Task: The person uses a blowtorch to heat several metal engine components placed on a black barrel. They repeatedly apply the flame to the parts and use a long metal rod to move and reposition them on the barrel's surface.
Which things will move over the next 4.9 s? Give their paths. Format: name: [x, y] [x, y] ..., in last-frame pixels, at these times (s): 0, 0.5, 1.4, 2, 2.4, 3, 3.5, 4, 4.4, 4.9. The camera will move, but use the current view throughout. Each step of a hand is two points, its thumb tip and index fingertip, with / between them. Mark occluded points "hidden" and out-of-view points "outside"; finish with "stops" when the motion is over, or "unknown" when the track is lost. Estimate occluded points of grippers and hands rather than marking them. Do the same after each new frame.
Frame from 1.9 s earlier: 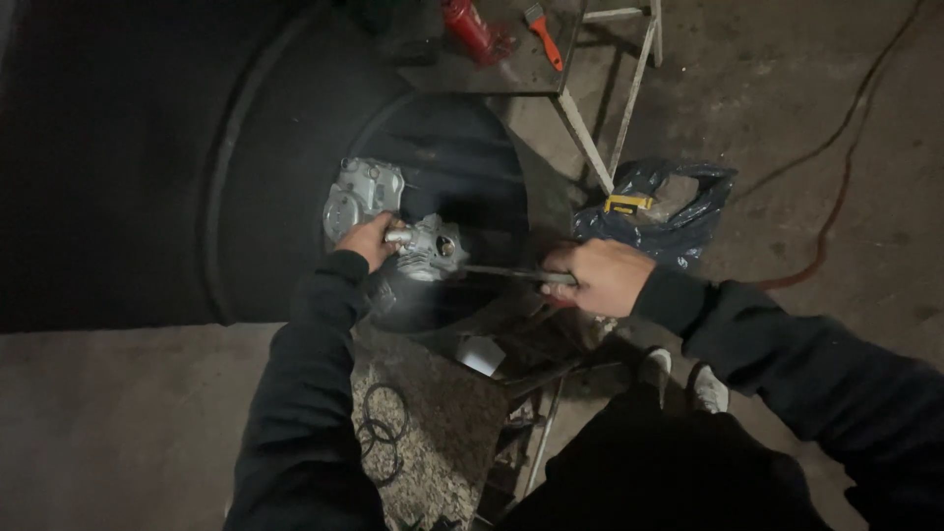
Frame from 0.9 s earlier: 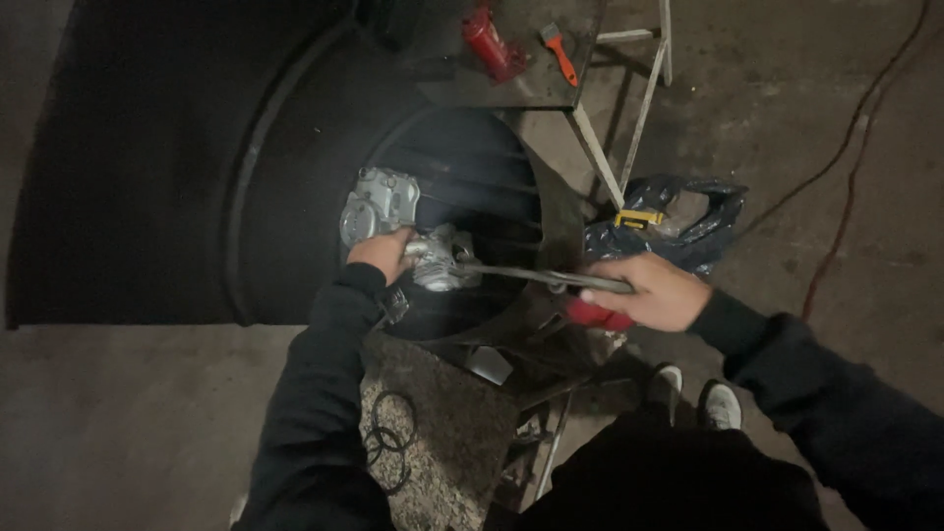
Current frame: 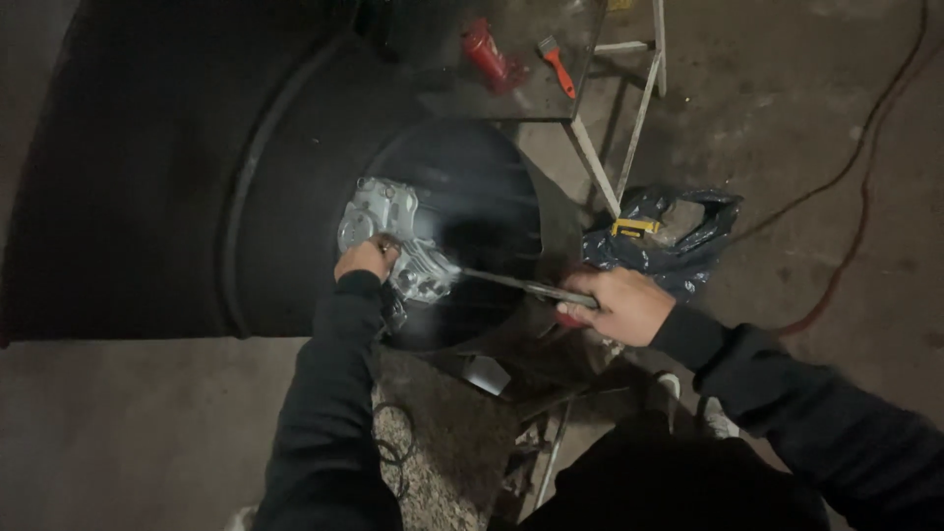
long-nozzle spray gun with red canister: [561, 298] [550, 296] [573, 298] [574, 313] [606, 280] [714, 258] [684, 252] [527, 212] [459, 203] [467, 195]
finned metal cylinder head: [422, 271] [427, 268] [437, 256] [440, 259] [423, 232] [485, 149] [476, 126] [431, 122] stops
left hand: [395, 250]/[388, 241] [407, 236]/[385, 247] [423, 256]/[412, 231] [427, 253]/[414, 232] [408, 207]/[381, 194] [481, 120]/[472, 118] [483, 132]/[469, 90] [267, 370]/[304, 368] [513, 389]/[525, 401] [449, 388]/[445, 376]
right hand: [562, 310]/[567, 299] [554, 321]/[554, 309] [576, 307]/[572, 297] [583, 330]/[579, 321] [631, 300]/[622, 281] [753, 305]/[750, 285] [728, 290]/[722, 276] [563, 217]/[556, 211] [452, 189]/[457, 183] [459, 188]/[472, 184]

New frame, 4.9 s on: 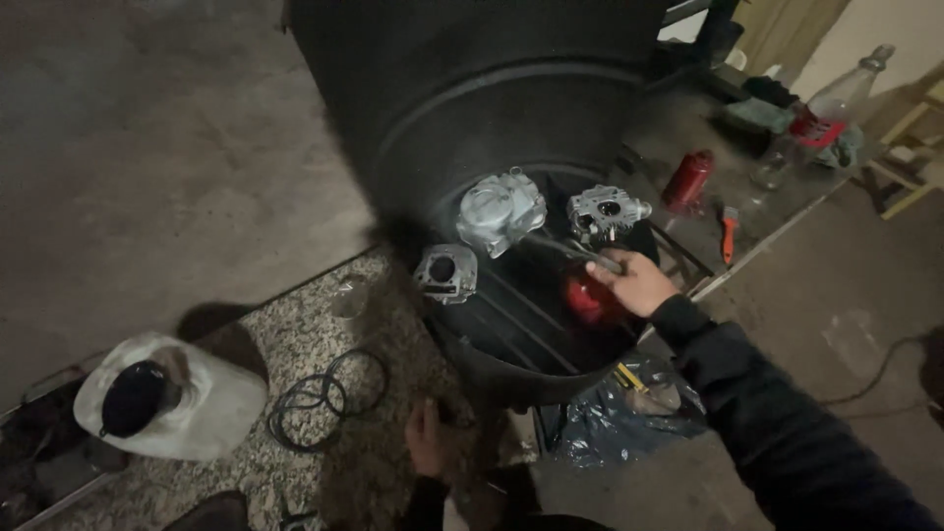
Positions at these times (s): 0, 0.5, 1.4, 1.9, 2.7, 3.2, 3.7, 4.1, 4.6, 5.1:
long-nozzle spray gun with red canister: [588, 274] [602, 283] [630, 282] [653, 332] [676, 398] [682, 369] [695, 366] [687, 372] [665, 392] [653, 378]
large silver engine cover: [500, 211] [500, 211] [513, 207] [525, 242] [558, 279] [552, 277] [550, 268] stops
left hand: [422, 403]/[422, 390] [436, 317]/[439, 312] [502, 233]/[507, 181] [537, 205]/[498, 187] [542, 276]/[564, 230] [545, 287]/[549, 221] [430, 418]/[438, 394] [467, 498]/[458, 481] [463, 481]/[460, 471] [431, 484]/[435, 452]
right hand: [592, 265]/[596, 270] [604, 273]/[608, 277] [657, 296]/[655, 305] [695, 362]/[689, 358] [702, 436]/[697, 419] [702, 390]/[703, 379] [709, 369]/[708, 353] [698, 377]/[699, 371] [675, 400]/[680, 389] [657, 394]/[668, 394]

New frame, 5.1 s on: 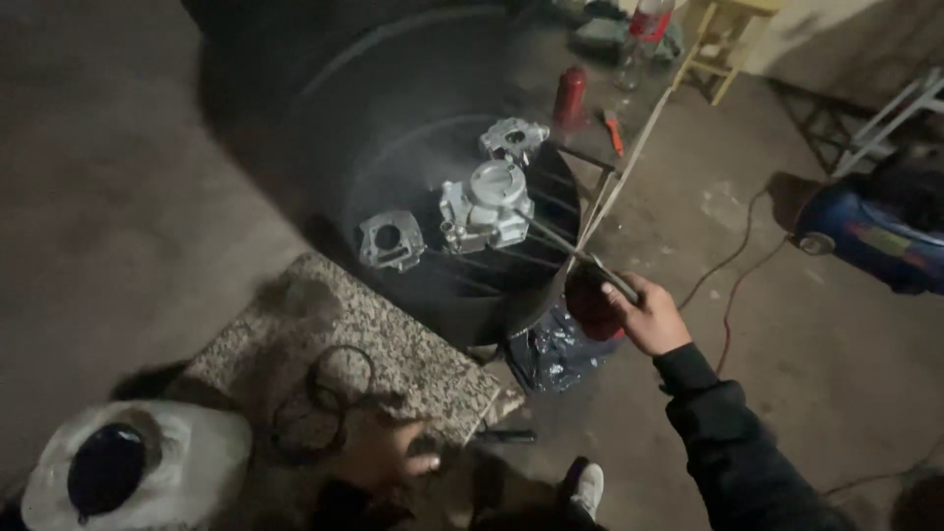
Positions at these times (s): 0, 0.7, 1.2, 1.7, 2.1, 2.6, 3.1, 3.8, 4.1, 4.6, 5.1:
long-nozzle spray gun with red canister: [597, 280] [589, 265] [573, 234] [553, 263] [555, 279] [543, 322] [561, 330] [552, 334] [574, 320] [602, 323] [607, 309]
large silver engine cover: [487, 207] [487, 207] [487, 207] [487, 207] [487, 207] [487, 207] [487, 207] [487, 207] [477, 221] [469, 219] [447, 250]
left hand: [432, 447]/[423, 423] [402, 486]/[409, 443] [394, 499]/[397, 452] [392, 494]/[385, 454] [386, 499]/[386, 458] [388, 500]/[387, 455] [390, 491]/[402, 447] [451, 231]/[440, 211] [470, 229]/[492, 177] [470, 224]/[470, 171] [435, 197]/[384, 201]
right hand: [605, 290]/[612, 290] [584, 260]/[598, 250] [560, 216]/[569, 211] [538, 250]/[551, 255] [546, 273]/[562, 264] [544, 319]/[558, 312] [558, 338]/[569, 320] [556, 344]/[562, 324] [577, 341]/[580, 335] [623, 354]/[619, 343] [626, 327]/[619, 316]

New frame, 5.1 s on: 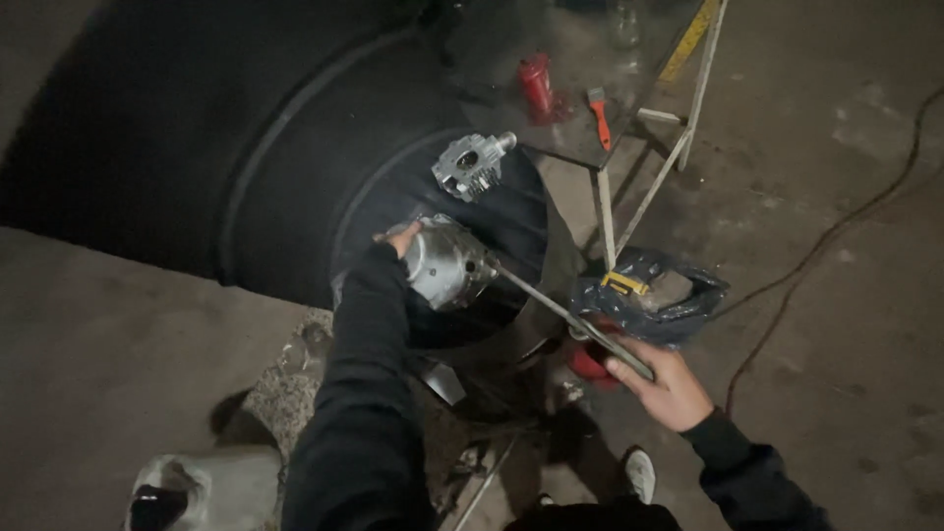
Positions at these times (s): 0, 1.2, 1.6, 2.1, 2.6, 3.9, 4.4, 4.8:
long-nozzle spray gun with red canister: [592, 339] [584, 341] [567, 366] [562, 400] [505, 403] [626, 391] [587, 352] [559, 358]
large silver engine cover: [445, 264] [445, 265] [445, 265] [445, 265] [445, 265] [443, 275] [453, 286] [437, 282]
left hand: [419, 214]/[377, 225] [433, 506]/[444, 472] [419, 523]/[435, 485] outside/[414, 517] outside/[412, 517] [416, 286]/[428, 223] [451, 283]/[421, 252] [401, 286]/[392, 279]
right hand: [611, 363]/[611, 342] [595, 354]/[602, 334] [583, 384]/[588, 364] [570, 415]/[580, 394] [509, 417]/[519, 389] [663, 438]/[662, 424] [611, 388]/[613, 362] [575, 378]/[578, 360]

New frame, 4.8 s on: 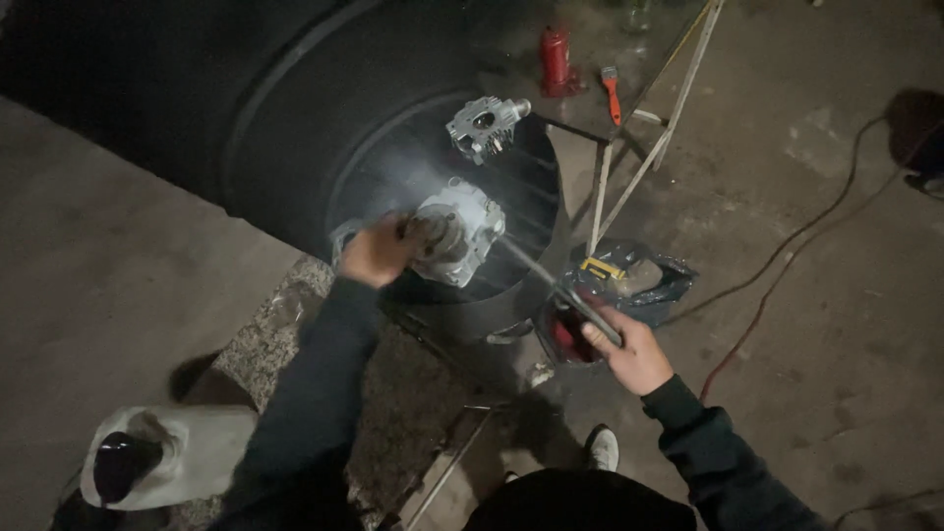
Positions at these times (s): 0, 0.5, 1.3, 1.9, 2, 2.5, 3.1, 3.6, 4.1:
long-nozzle spray gun with red canister: [572, 311] [599, 304] [577, 321] [539, 341] [525, 352] [476, 348] [440, 325] [430, 328] [572, 314]
left hand: [422, 230]/[408, 227] [433, 441]/[429, 438] [420, 437]/[417, 433] [409, 445]/[406, 427] [402, 453]/[400, 433] [377, 468]/[377, 452] [363, 477]/[363, 457] [384, 456]/[380, 435] [437, 321]/[413, 278]
right hand: [589, 329]/[589, 315] [623, 315]/[624, 309] [590, 337]/[592, 317] [551, 370]/[555, 344] [533, 373]/[540, 345] [483, 374]/[495, 339] [439, 343]/[454, 310] [443, 349]/[455, 318] [614, 374]/[609, 345]

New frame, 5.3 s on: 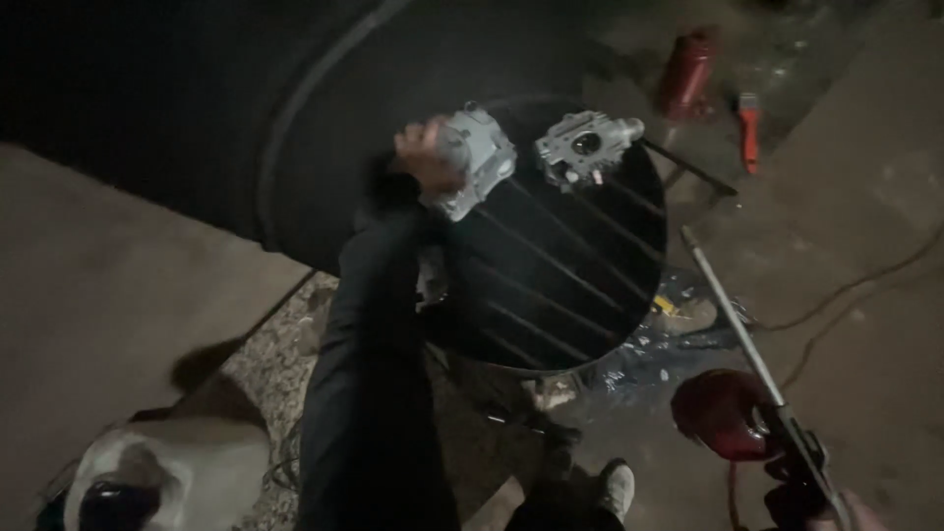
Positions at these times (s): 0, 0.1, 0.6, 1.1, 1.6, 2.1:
long-nozzle spray gun with red canister: [743, 399] [748, 398] [694, 384] [708, 413] [690, 394] [686, 366]
large silver engine cover: [470, 161] [467, 172] [454, 192] stops
small metal cylinder block: [429, 276] [429, 276] [423, 294] [538, 278] [533, 288] [528, 296]
left hand: [462, 184]/[455, 132] [459, 199]/[447, 140] [426, 325]/[436, 258] [508, 304]/[563, 249] [503, 322]/[533, 247] [465, 463]/[462, 407]

